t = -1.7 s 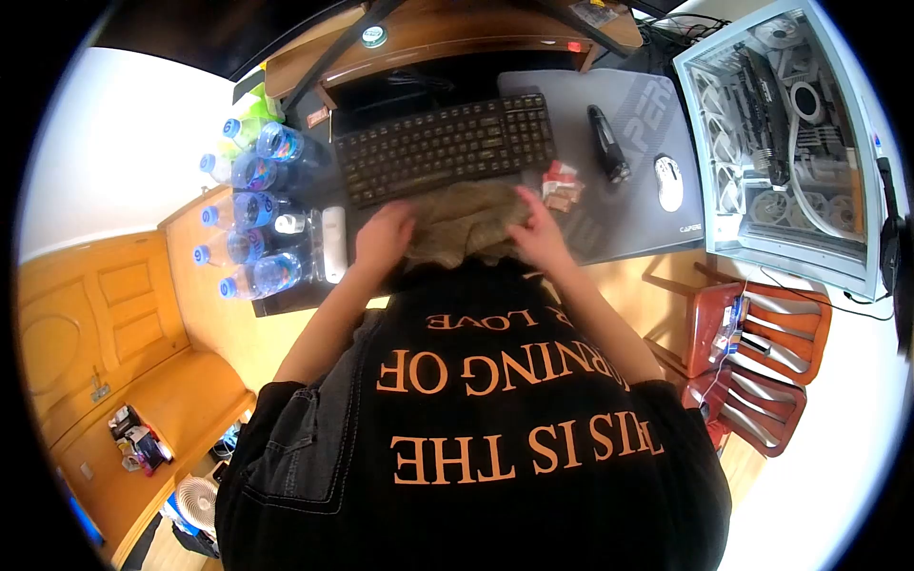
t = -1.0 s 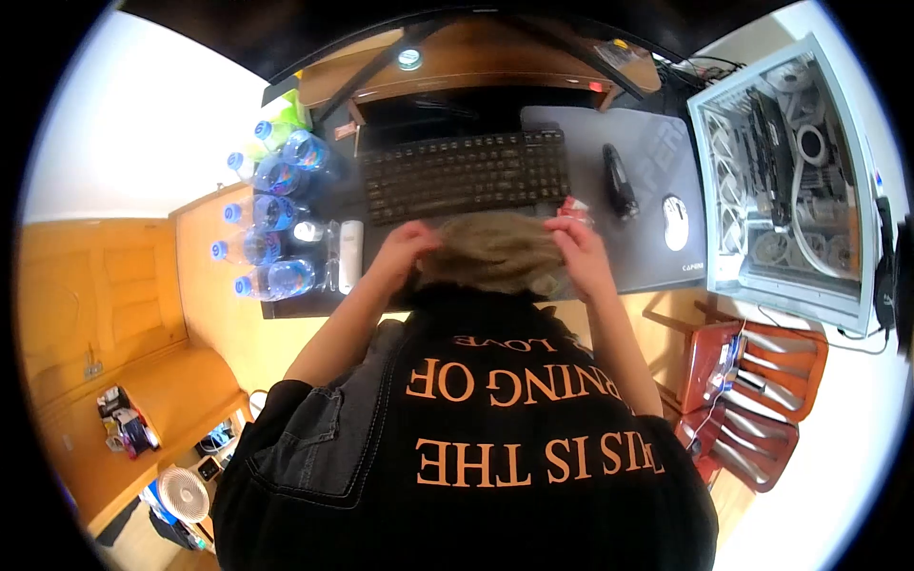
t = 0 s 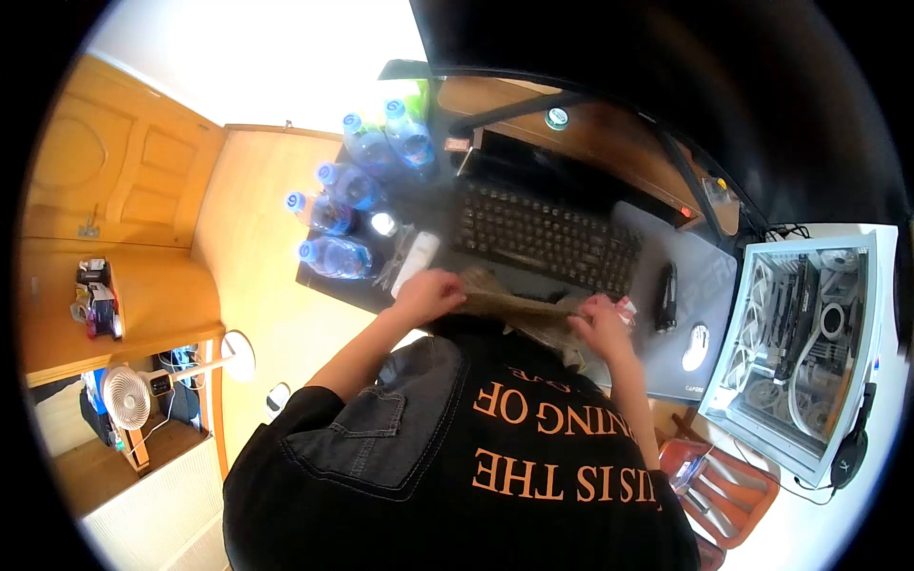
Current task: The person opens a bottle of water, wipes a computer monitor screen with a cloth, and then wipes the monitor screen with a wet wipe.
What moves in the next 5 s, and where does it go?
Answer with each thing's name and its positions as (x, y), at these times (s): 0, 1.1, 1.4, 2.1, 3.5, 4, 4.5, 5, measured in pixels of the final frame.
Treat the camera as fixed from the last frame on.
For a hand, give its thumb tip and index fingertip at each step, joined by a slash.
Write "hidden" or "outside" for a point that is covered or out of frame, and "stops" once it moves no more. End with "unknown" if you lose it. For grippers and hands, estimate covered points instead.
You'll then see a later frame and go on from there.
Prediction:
brown cleaning cloth: (514, 310) (512, 295) (514, 299) (630, 291) hidden hidden hidden hidden
left hand: (459, 298)/(456, 287) (376, 97)/(391, 95) (376, 95)/(386, 94) outside outside unknown
right hand: (573, 321)/(580, 316) (570, 313)/(576, 304) (574, 319)/(579, 309) (667, 268)/(660, 260) unknown

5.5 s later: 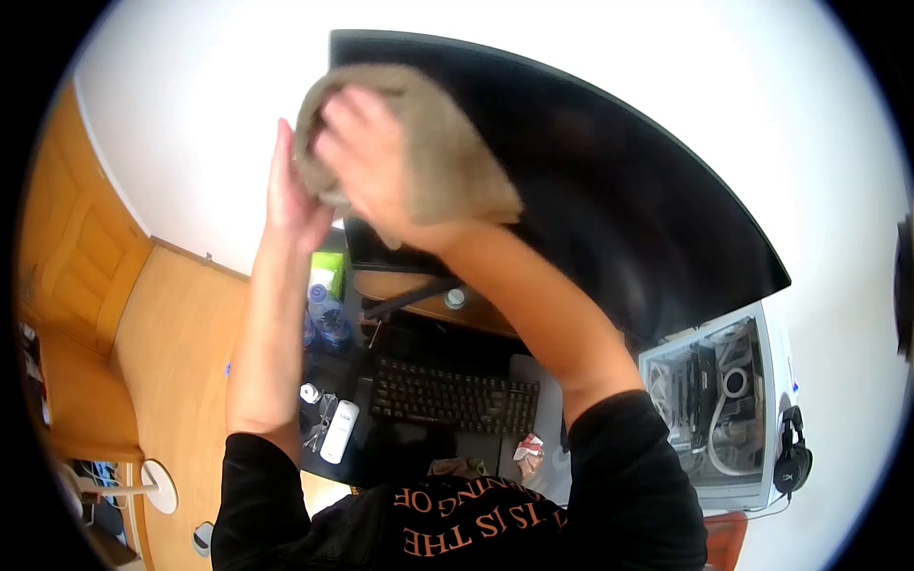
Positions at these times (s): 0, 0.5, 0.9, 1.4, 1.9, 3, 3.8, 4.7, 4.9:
brown cleaning cloth: (407, 150) (612, 218) (724, 304) (596, 214) (434, 188) (653, 295) (407, 274) (665, 313) (654, 260)
left hand: (278, 126)/(332, 114) (309, 150)/(347, 132) (320, 171)/(352, 159) (323, 185)/(351, 174) (309, 195)/(340, 181) (332, 220)/(346, 207) (305, 235)/(344, 230) unknown
right hand: (344, 171)/(322, 140) (578, 223)/(595, 202) (705, 283)/(744, 288) (551, 214)/(592, 189) (382, 201)/(373, 171) (632, 279)/(669, 285) (372, 280)/(360, 257) (644, 314)/(665, 295) (618, 257)/(661, 230)

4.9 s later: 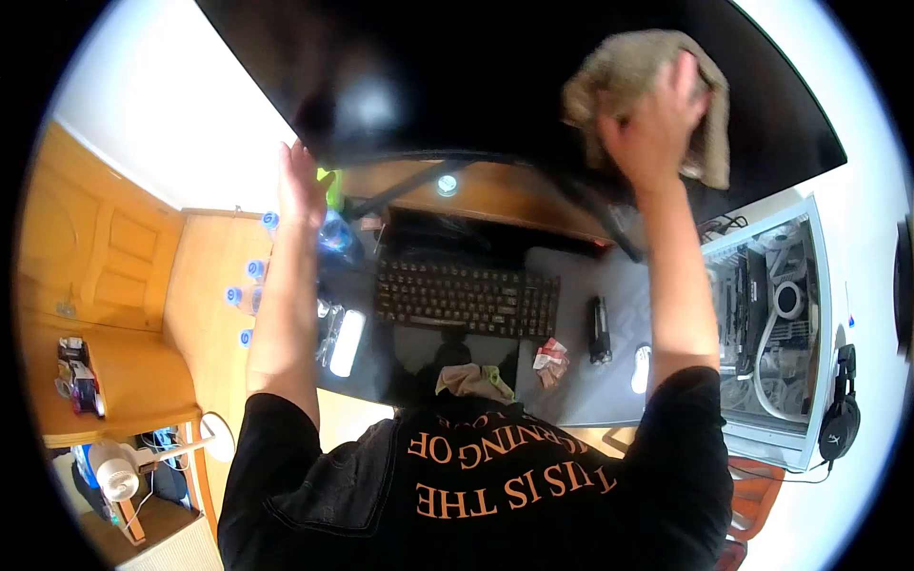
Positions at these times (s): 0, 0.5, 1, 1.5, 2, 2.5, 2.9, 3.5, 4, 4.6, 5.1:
brown cleaning cloth: (650, 100) (394, 147) (731, 136) (781, 183) (676, 226) (578, 173) (512, 153) (657, 180) (601, 174) (723, 46) (247, 11)
left hand: (278, 146)/(302, 136) (276, 146)/(307, 134) (282, 143)/(307, 130) (292, 135)/(314, 122) (294, 137)/(317, 126) unknown
right hand: (602, 102)/(648, 59) (366, 162)/(347, 144) (713, 132)/(727, 107) (780, 178)/(777, 175) (667, 221)/(675, 221) (555, 170)/(566, 171) (495, 148)/(510, 150) (624, 153)/(649, 157) (578, 192)/(596, 174) (649, 4)/outside (213, 42)/(190, 8)

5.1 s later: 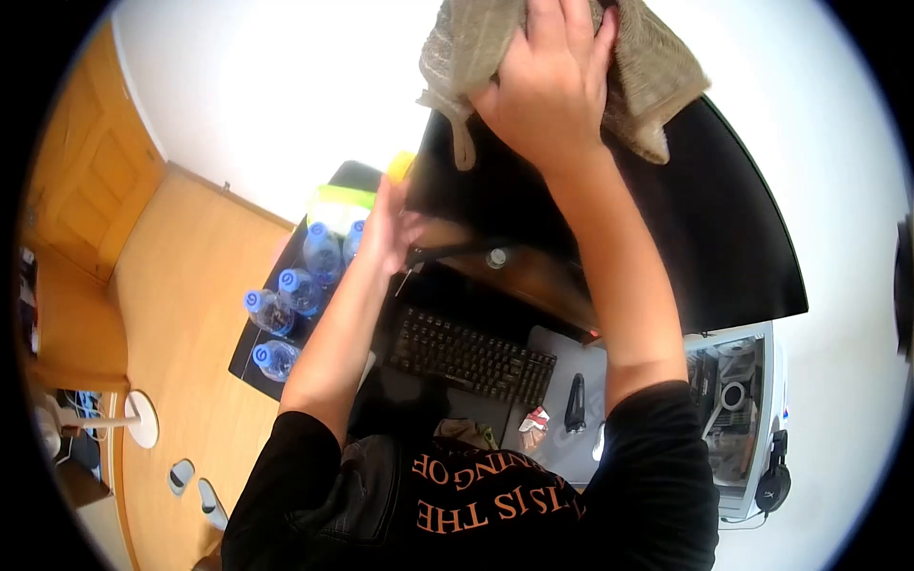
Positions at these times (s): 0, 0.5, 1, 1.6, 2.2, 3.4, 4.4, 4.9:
brown cleaning cloth: (557, 64) (459, 229) (629, 145) (488, 208) (768, 295) (588, 263) (422, 234) (523, 325)
left hand: (384, 178)/(414, 182) (370, 177)/(410, 177) (388, 177)/(419, 183) (387, 176)/(422, 184) (397, 178)/(422, 178) (390, 178)/(417, 183) (386, 185)/(410, 189) (422, 302)/(429, 300)
right hand: (481, 45)/outside (432, 224)/(422, 206) (600, 141)/(616, 105) (473, 202)/(465, 173) (755, 276)/(780, 272) (569, 258)/(569, 255) (423, 226)/(418, 228) (554, 319)/(551, 307)

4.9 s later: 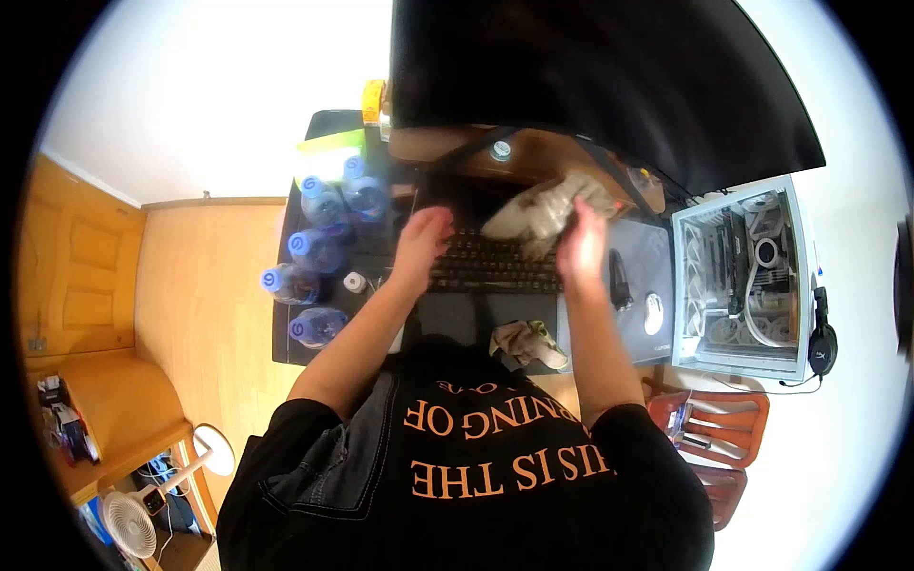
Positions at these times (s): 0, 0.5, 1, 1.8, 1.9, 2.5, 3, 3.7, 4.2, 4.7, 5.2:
brown cleaning cloth: (550, 208) (561, 174) (554, 216) (468, 309) stops
white wet wipe: hidden hidden hidden hidden (320, 131) (315, 135) (539, 215) (767, 148) outside outside (786, 113)
left hand: (440, 215)/(447, 211) (497, 209)/(498, 197) (392, 166)/(399, 160) (304, 160)/(304, 159) (307, 137)/(306, 140) (255, 133)/(270, 112) (501, 238)/(493, 212) (616, 76)/(624, 22) outside outside unknown
right hand: (580, 194)/(574, 183) (544, 167)/(556, 158) (563, 216)/(552, 200) (527, 303)/(523, 281) (526, 300)/(522, 278) (505, 263)/(485, 228) (584, 199)/(550, 184) (768, 162)/(768, 140) outside outside (784, 118)/(789, 103)

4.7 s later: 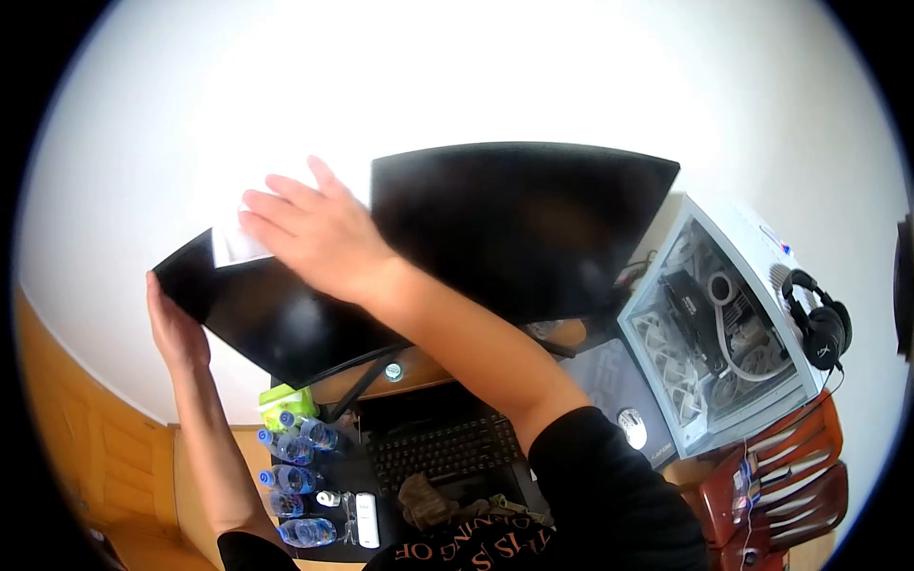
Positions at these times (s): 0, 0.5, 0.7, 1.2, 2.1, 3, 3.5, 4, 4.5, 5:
white wet wipe: (286, 214) (573, 177) (624, 175) (631, 176) (249, 241) (473, 180) (645, 190) (649, 205) (605, 189) (299, 209)
left hand: (150, 280)/(173, 254) (148, 270)/(175, 250) (148, 270)/(174, 252) (149, 268)/(177, 250) (147, 270)/(180, 250) (144, 263)/(181, 241) (144, 262)/(182, 243) (143, 264)/(180, 245) (146, 266)/(185, 243) (144, 267)/(185, 237)
right hand: (275, 235)/(251, 217) (575, 186)/(569, 162) (627, 191)/(629, 160) (585, 183)/(640, 161) (222, 301)/(219, 245) (455, 216)/(474, 166) (618, 203)/(654, 177) (618, 227)/(651, 205) (546, 197)/(601, 181) (254, 258)/(282, 196)

